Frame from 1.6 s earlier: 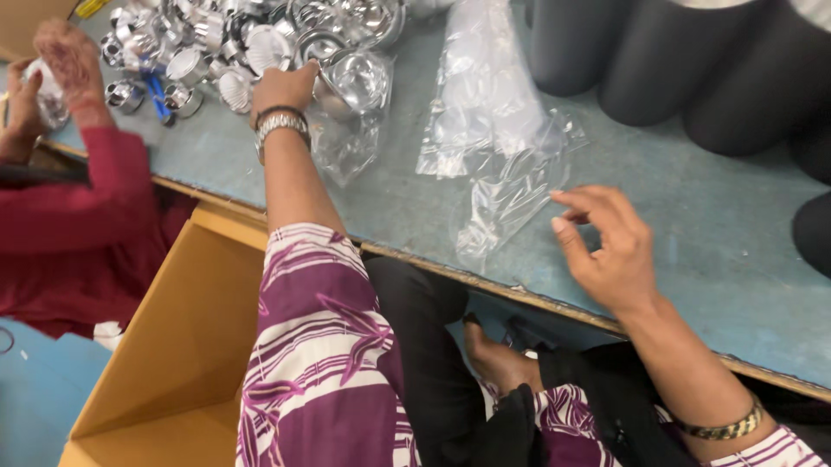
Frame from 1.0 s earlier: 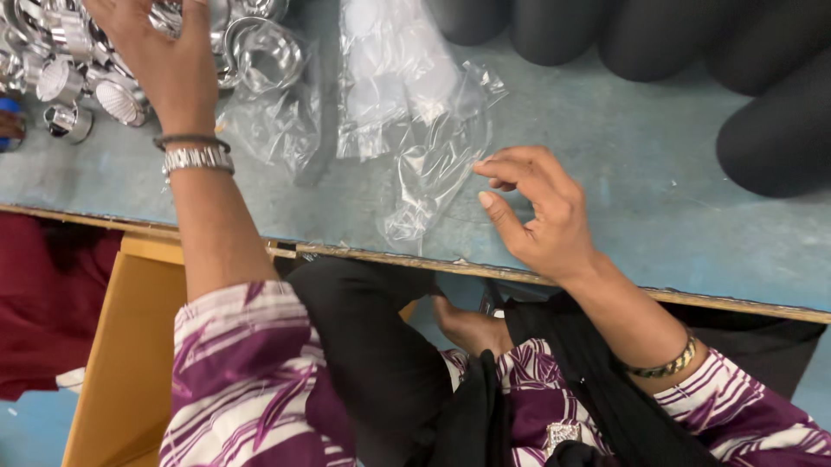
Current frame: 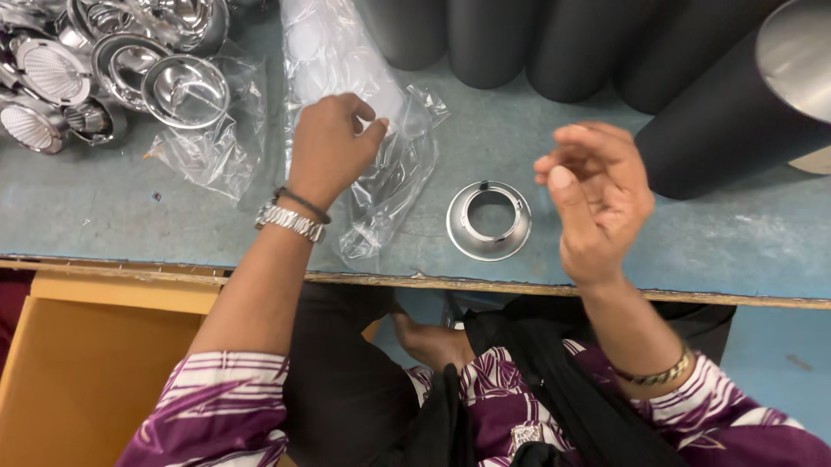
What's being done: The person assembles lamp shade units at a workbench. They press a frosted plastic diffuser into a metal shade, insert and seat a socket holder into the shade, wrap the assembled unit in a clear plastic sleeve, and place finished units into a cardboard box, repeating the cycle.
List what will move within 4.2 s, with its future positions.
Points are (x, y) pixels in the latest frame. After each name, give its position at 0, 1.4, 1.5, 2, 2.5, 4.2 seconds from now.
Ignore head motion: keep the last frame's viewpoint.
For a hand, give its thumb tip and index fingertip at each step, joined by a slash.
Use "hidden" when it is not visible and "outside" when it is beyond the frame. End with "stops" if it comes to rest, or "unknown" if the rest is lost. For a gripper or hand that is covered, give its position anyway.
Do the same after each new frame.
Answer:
clear plastic sleeve: (390, 182) (406, 176) (407, 176) (417, 174) (404, 170) (342, 196)
left hand: (389, 124)/(372, 116) (390, 112)/(375, 75) (388, 106)/(378, 85) (387, 112)/(391, 88) (395, 112)/(392, 106) (428, 180)/(426, 104)
right hand: (551, 168)/(564, 135) (428, 99)/(443, 85) (432, 96)/(450, 105) (447, 84)/(459, 78) (410, 110)/(427, 95) unknown

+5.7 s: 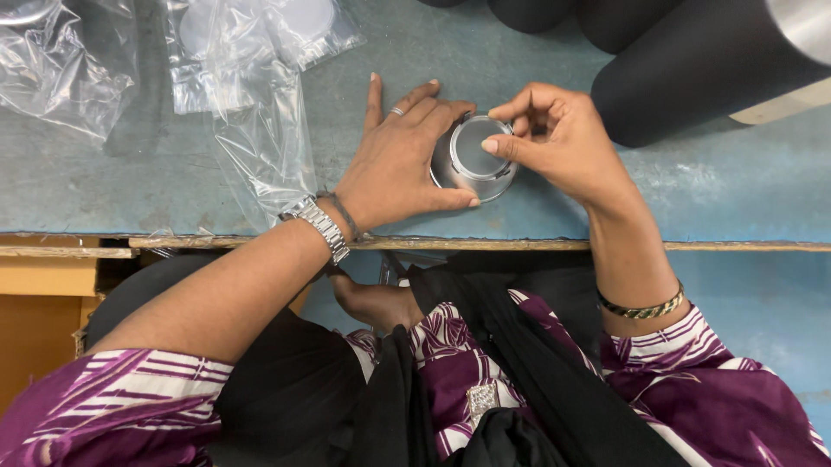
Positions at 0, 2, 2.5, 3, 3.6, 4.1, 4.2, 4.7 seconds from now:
silver metal lamp shade: (473, 160) (453, 163) (453, 163) (453, 163) (453, 163) (461, 172) (468, 176) (469, 181)
frosted diffuser disc: (480, 147) (460, 152) (460, 152) (460, 152) (460, 152) hidden hidden hidden
chrome socket holder: hidden hidden outside (59, 2) (524, 177) (501, 158) (498, 159) (516, 162)
left hand: (473, 207)/(469, 110) outside outside (366, 64)/outside (468, 220)/(486, 128) (469, 213)/(491, 103) (475, 221)/(480, 100) (484, 224)/(480, 101)
right hand: (488, 149)/(494, 122) (527, 106)/(549, 74) (508, 117)/(521, 94) (557, 122)/(578, 98) (511, 231)/(574, 146) (474, 204)/(560, 116) (471, 203)/(551, 116) (486, 203)/(562, 114)

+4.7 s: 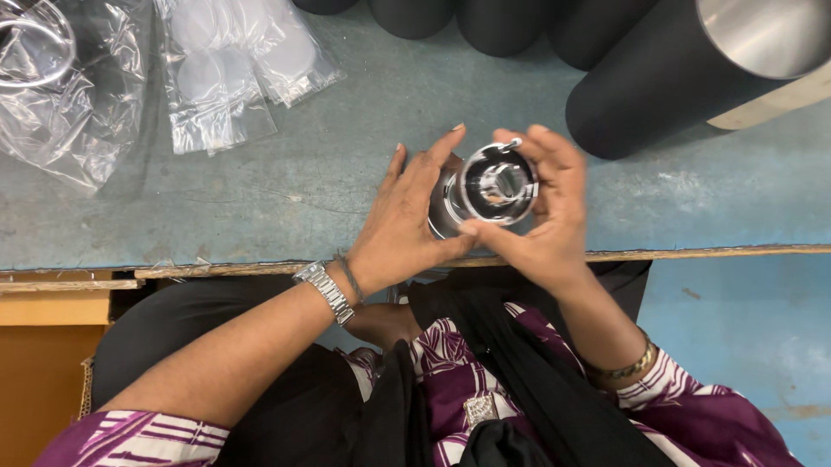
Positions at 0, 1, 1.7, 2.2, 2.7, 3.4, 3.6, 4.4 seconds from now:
silver metal lamp shade: (454, 204) (476, 205) (498, 206) (484, 210) (443, 160) (410, 148) (409, 135) (405, 144)
chrome socket holder: (497, 183) (480, 188) (501, 194) (493, 197) (455, 107) (400, 93) (400, 81) (403, 93)
left hand: (472, 245)/(458, 127) (491, 239)/(473, 140) (509, 240)/(490, 151) (504, 249)/(486, 148) (481, 211)/(419, 80) (478, 170)/(364, 80) (472, 159)/(373, 54) (411, 133)/(376, 62)
right hand: (472, 225)/(539, 135) (476, 236)/(505, 135) (502, 242)/(512, 140) (479, 261)/(511, 143) (513, 195)/(474, 73) (485, 101)/(423, 96) (489, 94)/(423, 79) (518, 78)/(465, 64)

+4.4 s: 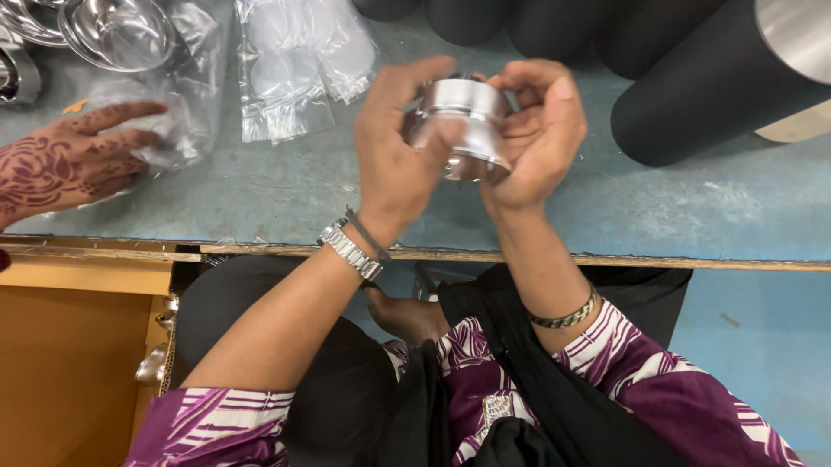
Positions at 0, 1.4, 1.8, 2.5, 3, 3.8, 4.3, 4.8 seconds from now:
silver metal lamp shade: (460, 143) (472, 136) (473, 136) (473, 136) (466, 135) (146, 397) (132, 395) (132, 395)
chrome socket holder: (462, 96) (476, 99) (475, 99) (474, 100) (468, 101) (141, 395) hidden hidden
left hand: (471, 131)/(441, 68) (530, 158)/(461, 96) (528, 158)/(459, 96) (527, 157)/(461, 97) (516, 150)/(456, 96) (170, 348)/(116, 370) (60, 132)/(37, 128) (240, 87)/(238, 66)
right hand: (570, 87)/(520, 72) (552, 103)/(495, 109) (549, 104)/(495, 110) (546, 107)/(494, 110) (536, 104)/(487, 110) (443, 116)/(462, 67) (420, 139)/(435, 86) (367, 176)/(379, 119)

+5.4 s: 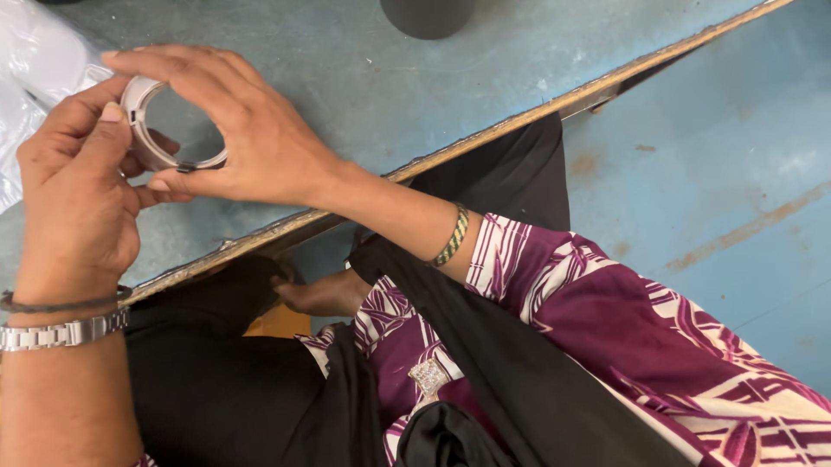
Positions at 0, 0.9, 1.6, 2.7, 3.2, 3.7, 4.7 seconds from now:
silver metal lamp shade: (175, 123) (268, 96) (278, 106) stops
plastic sleeve of frosted discs: outside outside (29, 86) outside outside (130, 131) (157, 137)
left hand: (113, 115)/(133, 90) outside (23, 111)/outside outside (85, 10)/outside (89, 8)/outside (127, 35)/(71, 13)
right hand: (157, 195)/(128, 68) (286, 155)/outside (203, 121)/(99, 9) (99, 102)/(3, 32) unknown

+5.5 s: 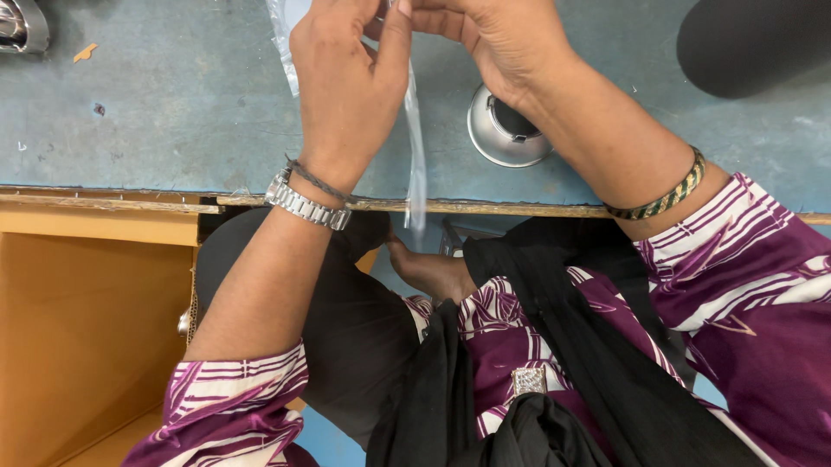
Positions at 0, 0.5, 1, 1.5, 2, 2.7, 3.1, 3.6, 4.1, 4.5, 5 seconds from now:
plastic sleeve of frosted discs: (414, 123) (397, 125) (404, 127) (436, 125) (454, 91) (414, 110) (418, 121) (417, 113) (415, 106) (395, 107) (408, 109)
left hand: outside/(399, 7) outside/(391, 3) outside/(387, 7) (429, 21)/(418, 31) (445, 5)/(433, 15) (341, 8)/(352, 35) (388, 15)/(363, 26) (359, 14)/(372, 5) (329, 22)/outside (407, 24)/(376, 6) (390, 15)/(364, 37)
right hand: outside outside (407, 9)/(415, 16) (437, 24)/outside outside outside (433, 15)/(411, 3) outside outside outside/(422, 1) outside/(424, 13)

